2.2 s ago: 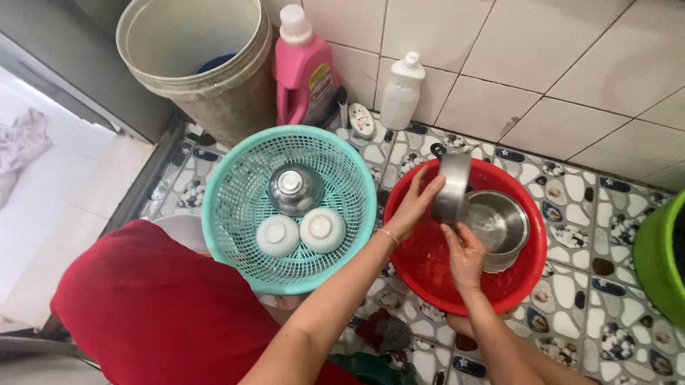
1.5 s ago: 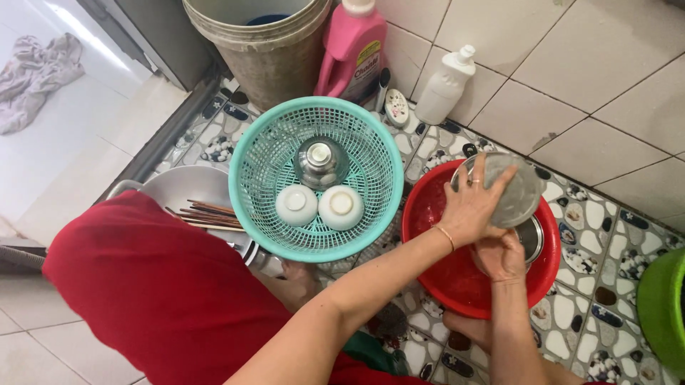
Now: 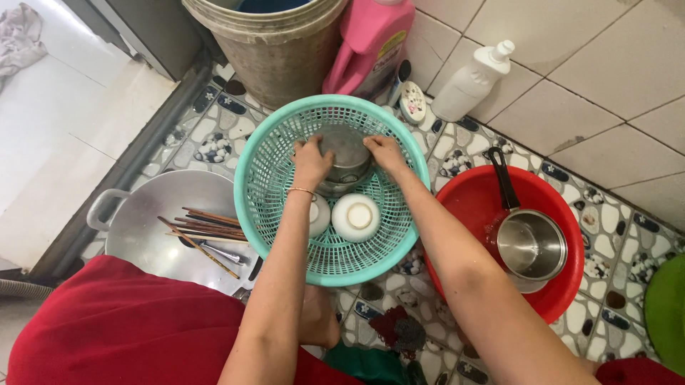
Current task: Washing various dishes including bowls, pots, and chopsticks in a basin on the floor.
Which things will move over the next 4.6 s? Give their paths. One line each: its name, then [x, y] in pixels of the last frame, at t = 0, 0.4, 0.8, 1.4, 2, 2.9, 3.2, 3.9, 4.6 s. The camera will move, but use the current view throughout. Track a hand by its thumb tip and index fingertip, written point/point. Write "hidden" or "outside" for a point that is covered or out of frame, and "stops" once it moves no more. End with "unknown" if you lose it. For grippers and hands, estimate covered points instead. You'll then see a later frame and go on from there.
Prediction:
large white ceramic bowl with pink flower: [527, 278] [527, 278] [527, 278] [518, 267] [497, 238] [515, 238] [503, 242] [491, 234] [492, 237]
steel saucepan with black handle: [531, 245] [531, 245] [531, 245] [556, 238] [583, 239] [662, 249] outside stops
left hand: [332, 154]/[321, 137] [327, 154]/[323, 140] [435, 159]/[441, 143] [499, 260]/[493, 259] [471, 232]/[471, 200] [480, 229]/[483, 202] [465, 225]/[469, 206] [453, 226]/[449, 213] [459, 220]/[451, 213]
right hand: [364, 138]/[363, 141] [374, 153]/[376, 144] [543, 204]/[558, 198] [567, 250]/[570, 256] [556, 251]/[556, 253] [540, 255]/[569, 261] [485, 284]/[486, 249] [457, 259]/[454, 248] [485, 269]/[482, 253]

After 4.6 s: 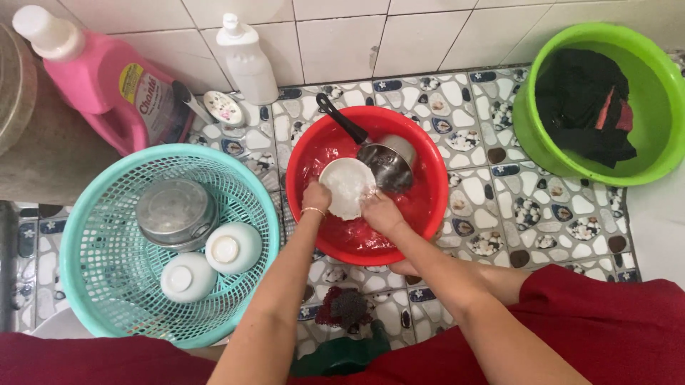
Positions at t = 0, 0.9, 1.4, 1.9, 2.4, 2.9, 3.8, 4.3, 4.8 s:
left hand: [324, 188]/[317, 184] [321, 190]/[311, 177] [324, 195]/[312, 181] [326, 185]/[318, 177] [323, 185]/[316, 181] [322, 190]/[312, 183] [321, 196]/[315, 183] [326, 200]/[319, 192] [321, 202]/[315, 178]
right hand: [367, 214]/[358, 203] [357, 222]/[344, 208] [358, 224]/[347, 216] [361, 226]/[350, 214] [362, 223]/[352, 213] [362, 227]/[351, 221] [366, 222]/[356, 215] [327, 214]/[325, 199] [348, 193]/[341, 180]

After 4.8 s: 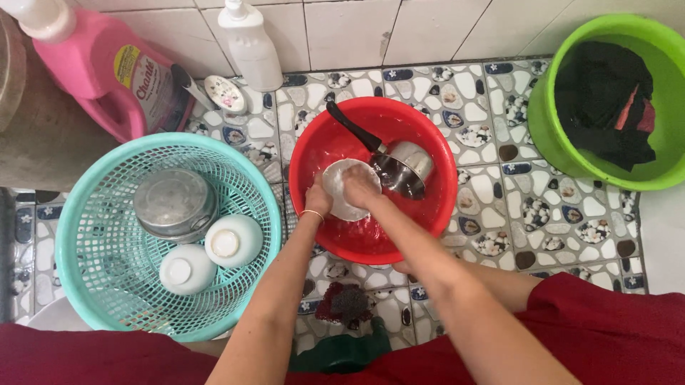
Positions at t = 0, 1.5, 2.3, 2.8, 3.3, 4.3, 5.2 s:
large white ceramic bowl with pink flower: [350, 189] [353, 187] [349, 186] [344, 190] [380, 160] [290, 180] [207, 267]
left hand: [326, 195]/[320, 170] [327, 190]/[323, 171] [322, 176]/[318, 171] [306, 170]/[328, 164] [356, 172]/[354, 156] [274, 194]/[264, 168] [202, 269]/[177, 273]
right hand: [354, 187]/[346, 173] [371, 194]/[367, 193] [369, 217]/[358, 210] [358, 210]/[352, 204] [420, 171]/[405, 154] [313, 173]/[322, 134] [227, 245]/[241, 235]

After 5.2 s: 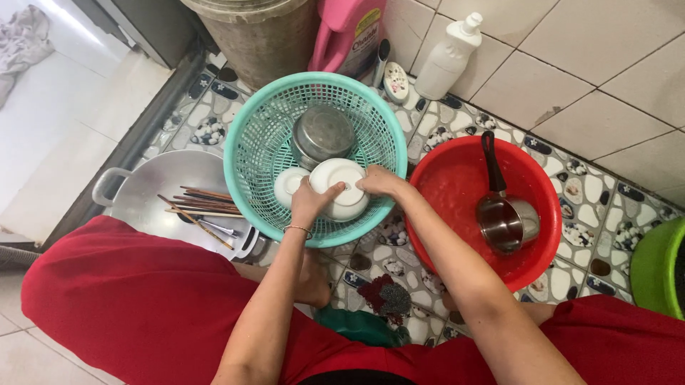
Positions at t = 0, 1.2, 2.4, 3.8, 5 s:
steel saucepan with black handle: [506, 222] [506, 222] [506, 222] [499, 221] [469, 200]
left hand: [343, 186]/[312, 179] [308, 144]/[314, 159] [308, 141]/[315, 148] [507, 175]/[520, 163] [466, 204]/[453, 190]
right hand: [358, 183]/[366, 184] [338, 223]/[346, 161] [335, 207]/[348, 143] [504, 197]/[533, 173] [502, 226]/[497, 206]

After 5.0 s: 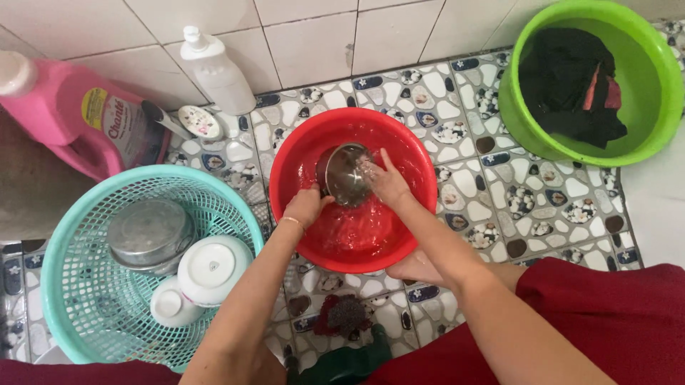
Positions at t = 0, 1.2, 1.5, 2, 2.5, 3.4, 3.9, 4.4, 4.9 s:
steel saucepan with black handle: [347, 175] [337, 171] [344, 171] [334, 184] [331, 186] [329, 185] [326, 197] [320, 178] [329, 147]
left hand: [333, 198]/[316, 192] [328, 199]/[311, 196] [323, 182]/[308, 174] [324, 187]/[307, 161] [309, 195]/[305, 162] [308, 194]/[303, 159] [307, 186]/[296, 166] [268, 165]/[279, 155] [330, 179]/[303, 169]
right hand: [377, 189]/[361, 176] [325, 207]/[317, 188] [343, 207]/[341, 203] [321, 215]/[311, 201] [346, 194]/[329, 194] [335, 231]/[321, 205] [333, 231]/[333, 227] [304, 190]/[306, 191] [333, 133]/[330, 134]

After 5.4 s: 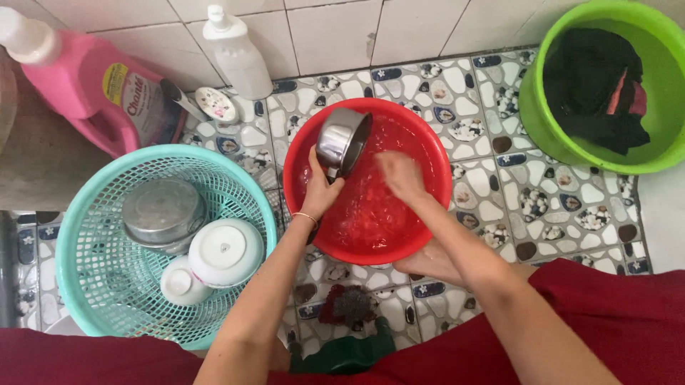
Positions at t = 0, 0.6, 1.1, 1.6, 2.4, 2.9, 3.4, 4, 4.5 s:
steel saucepan with black handle: [344, 141] [356, 170] [357, 165] [365, 157] [356, 133] [391, 141] [304, 187] [90, 299] [91, 292]
left hand: [340, 177]/[309, 143] [347, 197]/[324, 170] [348, 194]/[338, 191] [359, 199]/[351, 187] [327, 198]/[287, 134] [336, 224]/[316, 164] [257, 275]/[251, 245] [158, 327]/[70, 343] [161, 302]/[88, 331]
right hand: [380, 158]/[379, 159] [362, 205]/[343, 194] [382, 178]/[383, 165] [383, 173]/[380, 171] [388, 151]/[375, 144] [414, 133]/[406, 116] [353, 142]/[347, 146] [115, 253]/[116, 232] [99, 283]/[99, 261]

